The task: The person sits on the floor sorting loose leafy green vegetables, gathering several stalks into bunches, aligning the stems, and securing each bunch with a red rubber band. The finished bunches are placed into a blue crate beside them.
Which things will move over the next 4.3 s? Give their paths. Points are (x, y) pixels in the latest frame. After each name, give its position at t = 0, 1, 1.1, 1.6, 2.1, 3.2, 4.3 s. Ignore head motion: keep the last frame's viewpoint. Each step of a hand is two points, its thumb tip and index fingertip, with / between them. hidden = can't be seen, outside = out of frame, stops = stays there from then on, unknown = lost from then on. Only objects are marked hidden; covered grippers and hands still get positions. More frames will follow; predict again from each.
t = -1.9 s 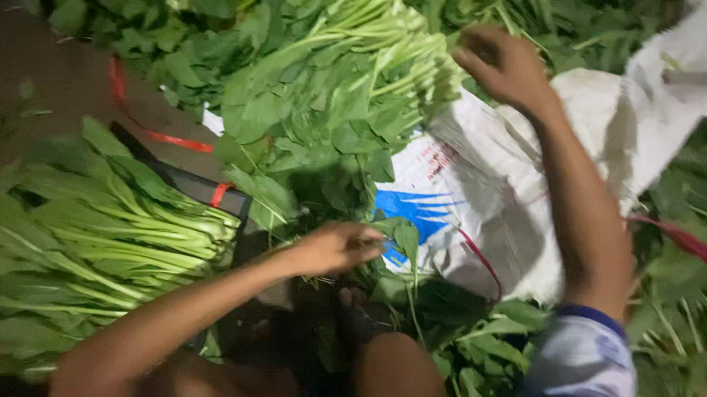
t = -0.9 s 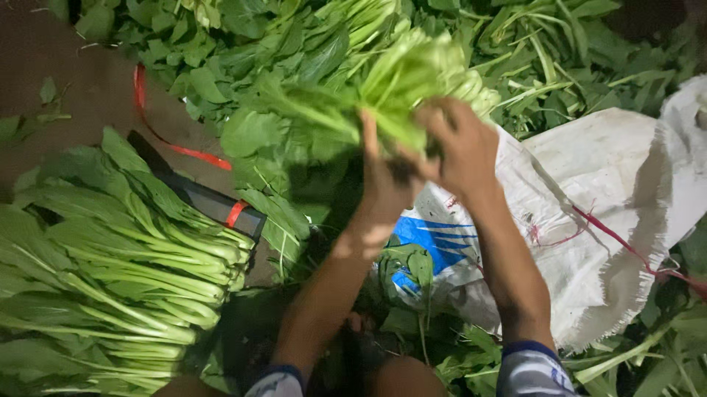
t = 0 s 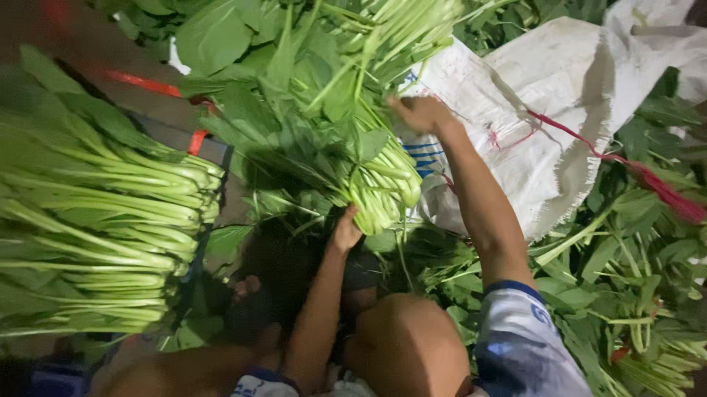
armful of loose leafy greens: (320, 143) (469, 119) (386, 116) (372, 120) (368, 124) (379, 59) (367, 126)
thick bunch of leafy greens: hidden hidden hidden (302, 129) (287, 151) (266, 135) (283, 142)
long-stemmed green leaf: hidden hidden hidden (465, 277) (519, 167) hidden (554, 165)
left hand: (361, 193)/(375, 178) (437, 222)/(441, 209) (383, 174)/(389, 176) (350, 191)/(348, 175) (322, 203)/(301, 211) (323, 168)/(340, 141) (312, 174)/(325, 169)
right hand: (386, 97)/(398, 115) (478, 178)/(488, 152) (422, 141)/(427, 120) (421, 199)/(414, 187) (526, 201)/(513, 187) (372, 158)/(388, 121) (410, 160)/(412, 156)

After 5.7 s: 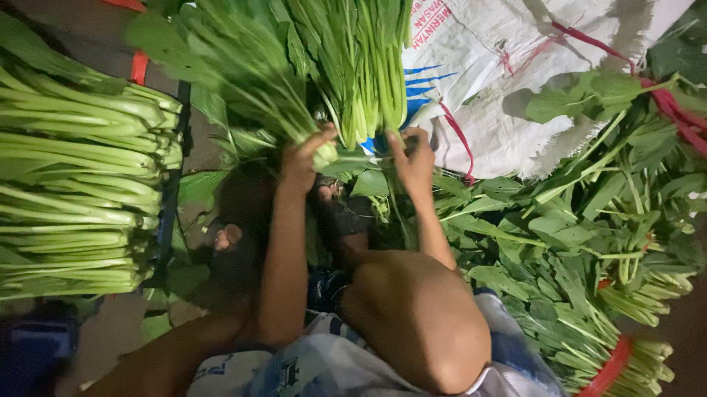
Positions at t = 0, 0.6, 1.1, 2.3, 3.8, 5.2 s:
thick bunch of leafy greens: (260, 83) (273, 91) (263, 82) (276, 70) (304, 92) (259, 87)
left hand: (331, 134)/(330, 133) (338, 144)/(335, 137) (318, 141)/(328, 122) (341, 132)/(352, 118) (283, 155)/(351, 111) (266, 165)/(320, 111)
right hand: (395, 130)/(408, 131) (394, 149)/(393, 142) (359, 136)/(358, 125) (366, 130)/(384, 110) (388, 224)/(378, 223) (356, 103)/(383, 94)

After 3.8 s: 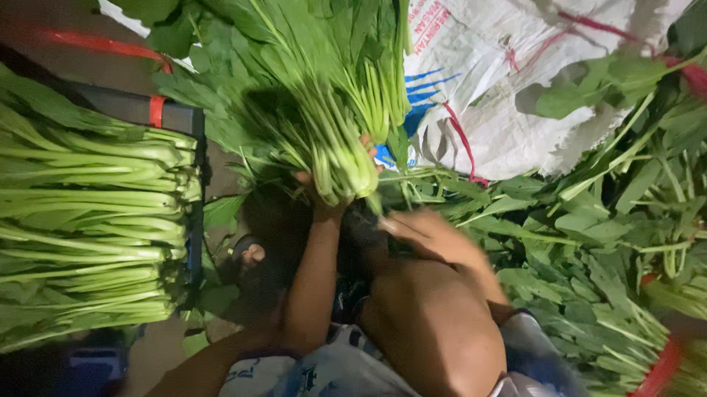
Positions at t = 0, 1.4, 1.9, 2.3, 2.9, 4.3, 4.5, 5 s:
thick bunch of leafy greens: (304, 110) (262, 112) (260, 107) (265, 113) (277, 108) (341, 16) outside (28, 165)
left hand: (290, 174)/(352, 122) (274, 186)/(321, 127) (263, 168)/(309, 122) (272, 165)/(313, 123) (310, 160)/(345, 138) (355, 94)/(368, 57) (318, 101)/(324, 58) (75, 192)/(101, 249)
right hand: (401, 230)/(392, 229) (358, 112)/(384, 99) (394, 120)/(391, 114) (448, 101)/(465, 79) (411, 114)/(414, 90) (406, 80)/(396, 77) (383, 59)/outside (85, 180)/(59, 106)

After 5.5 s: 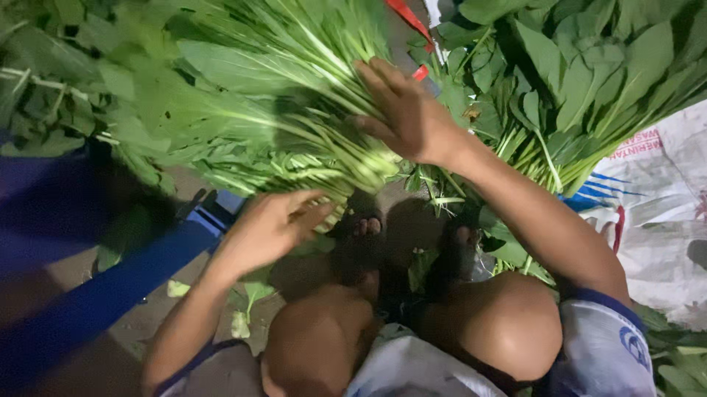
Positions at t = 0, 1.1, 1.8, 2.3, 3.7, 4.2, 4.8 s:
armful of loose leafy greens: (558, 110) (558, 110) (558, 110) (558, 110) (558, 110) (558, 110) (638, 162)
thick bunch of leafy greens: (304, 94) (308, 94) (308, 94) (313, 83) (349, 107) stops
left hand: (325, 204)/(325, 179) (308, 79)/(307, 49) (352, 81)/(349, 50) (360, 106)/(360, 97) (508, 220)/(511, 209) (493, 198)/(491, 179) (523, 168)/(515, 181)
right hand: (353, 125)/(358, 58) (580, 190)/(557, 182) (500, 138)/(506, 117) (398, 122)/(394, 100) (543, 222)/(549, 210) (521, 214)/(537, 205) (540, 219)/(539, 206)

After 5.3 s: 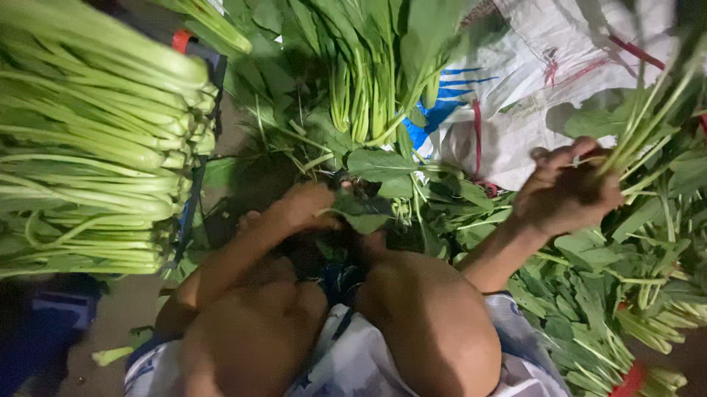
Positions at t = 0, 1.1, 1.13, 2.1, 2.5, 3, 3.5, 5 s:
bunch of thin-stemmed greens: hidden (275, 106) (275, 102) (270, 115) (277, 121) (277, 120) (299, 126) (305, 109)
broad dark green leaf stalk: hidden hidden hidden hidden hidden hidden (634, 109) (607, 138)
left hand: (347, 224)/(340, 205) (331, 129)/(334, 118) (336, 120)/(335, 109) (294, 162)/(304, 158) (334, 184)/(333, 176) (306, 182)/(320, 172) (322, 196)/(329, 194) (330, 187)/(346, 174)
right hand: (605, 177)/(578, 162) (375, 145)/(383, 128) (368, 139)/(380, 122) (425, 135)/(425, 123) (445, 138)/(499, 110) (352, 148)/(356, 127) (704, 249)/outside (601, 210)/(619, 215)

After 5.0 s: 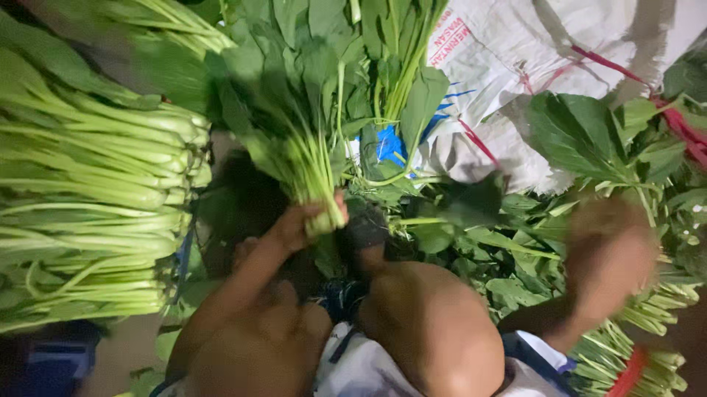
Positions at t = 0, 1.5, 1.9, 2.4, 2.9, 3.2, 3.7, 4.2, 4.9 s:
armful of loose leafy greens: (398, 55) (398, 55) (414, 46) (467, 55) (529, 74) hidden hidden hidden hidden
bunch of thin-stemmed greens: (293, 132) (274, 105) (275, 103) (276, 106) (291, 121) (291, 118) (287, 127) (298, 118) (335, 81)
left hand: (324, 206)/(338, 191) (266, 177)/(299, 177) (272, 178)/(301, 174) (277, 189)/(315, 174) (335, 205)/(345, 180) (320, 186)/(349, 179) (305, 191)/(340, 170) (309, 184)/(351, 177) (352, 172)/(360, 156)
right hand: (582, 203)/(599, 207) (354, 161)/(345, 149) (403, 118)/(410, 100) (457, 126)/(456, 105) (461, 147)/(515, 116) (334, 201)/(346, 155) (430, 80)/(426, 84) (357, 110)/(367, 90) (364, 142)/(364, 153)

